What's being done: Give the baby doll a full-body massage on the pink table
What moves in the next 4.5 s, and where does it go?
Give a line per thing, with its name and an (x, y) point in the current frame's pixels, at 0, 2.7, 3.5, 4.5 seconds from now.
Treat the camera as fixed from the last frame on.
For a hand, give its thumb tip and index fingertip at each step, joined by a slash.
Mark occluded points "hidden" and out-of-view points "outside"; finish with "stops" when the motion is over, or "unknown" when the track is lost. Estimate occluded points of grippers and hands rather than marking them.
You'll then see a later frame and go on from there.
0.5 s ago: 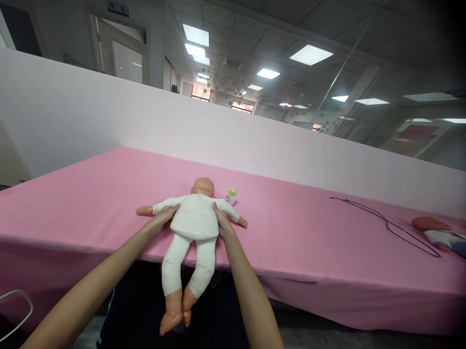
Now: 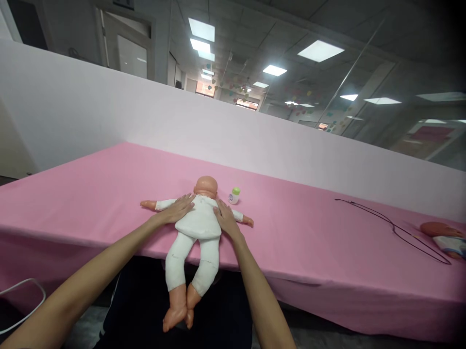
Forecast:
baby doll in white outfit: (198, 227) (194, 218) (200, 220) (199, 223)
left hand: (195, 203)/(195, 194) (206, 196)/(216, 199) (199, 197)/(199, 200) (198, 212)/(197, 218)
right hand: (214, 206)/(211, 198) (201, 208)/(202, 194) (213, 200)/(210, 204) unknown

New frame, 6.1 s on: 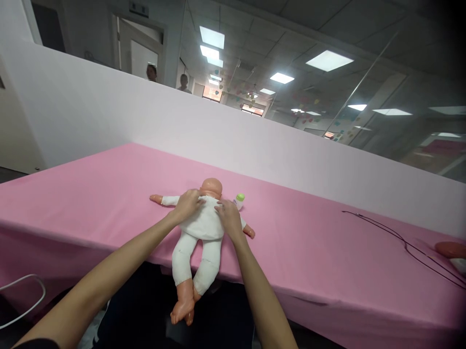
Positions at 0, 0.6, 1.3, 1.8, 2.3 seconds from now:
left hand: (204, 201)/(202, 204) (203, 203)/(201, 206) (201, 214)/(202, 217) (201, 216)/(201, 220) (203, 225)/(200, 228)
right hand: (217, 208)/(215, 206) (216, 207)/(213, 210) (208, 217)/(207, 213) (208, 219)/(205, 223) (207, 226)/(204, 231)

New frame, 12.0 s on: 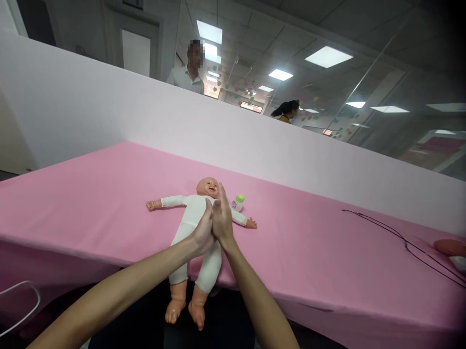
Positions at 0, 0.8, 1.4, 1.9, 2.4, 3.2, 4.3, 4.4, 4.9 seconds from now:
right hand: (211, 203)/(215, 186) (210, 203)/(211, 187) (221, 178)/(217, 182) (217, 181)/(213, 186) (216, 180)/(212, 185) (211, 190)/(213, 181) (214, 191)/(216, 184) stops

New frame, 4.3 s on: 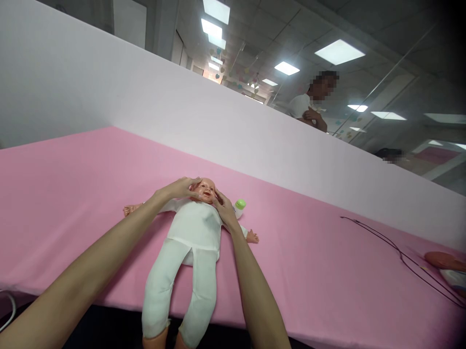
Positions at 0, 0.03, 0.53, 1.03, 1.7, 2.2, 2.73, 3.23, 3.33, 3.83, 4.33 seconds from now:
baby doll in white outfit: (194, 238) (194, 238) (193, 237) (194, 239) (193, 241) (193, 252) stops
left hand: (205, 197)/(202, 190) (205, 198)/(202, 189) (202, 197)/(201, 190) (198, 193)/(193, 183) (149, 213)/(139, 210) (176, 204)/(175, 197) (155, 193)/(151, 192) (186, 230)/(193, 232) (186, 229)/(193, 232) (152, 193)/(146, 193) (184, 223)/(187, 219)
right hand: (211, 196)/(214, 186) (211, 196)/(214, 186) (210, 198)/(213, 186) (212, 202)/(215, 195) (249, 231)/(253, 238) (234, 225)/(236, 220) (252, 223)/(251, 227) (212, 241)/(207, 238) (212, 240)/(207, 237) (251, 222)/(254, 229) (219, 232)/(220, 230)

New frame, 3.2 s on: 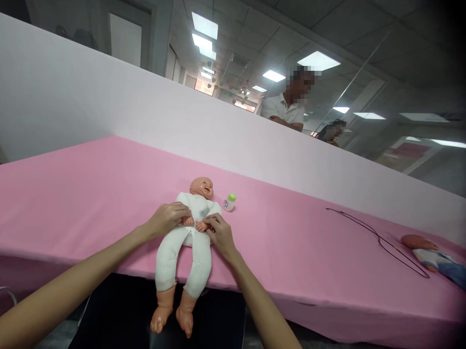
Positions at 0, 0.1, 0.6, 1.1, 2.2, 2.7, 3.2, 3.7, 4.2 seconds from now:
left hand: (186, 216)/(192, 218) (186, 216)/(192, 218) (157, 188)/(152, 189) (184, 210)/(187, 207) (156, 193)/(152, 193) unknown
right hand: (208, 225)/(203, 223) (208, 225)/(203, 222) (240, 209)/(243, 216) (213, 217)/(214, 216) (238, 211)/(240, 217) (205, 228)/(201, 226) (239, 211)/(242, 215) (212, 222)/(211, 219) unknown

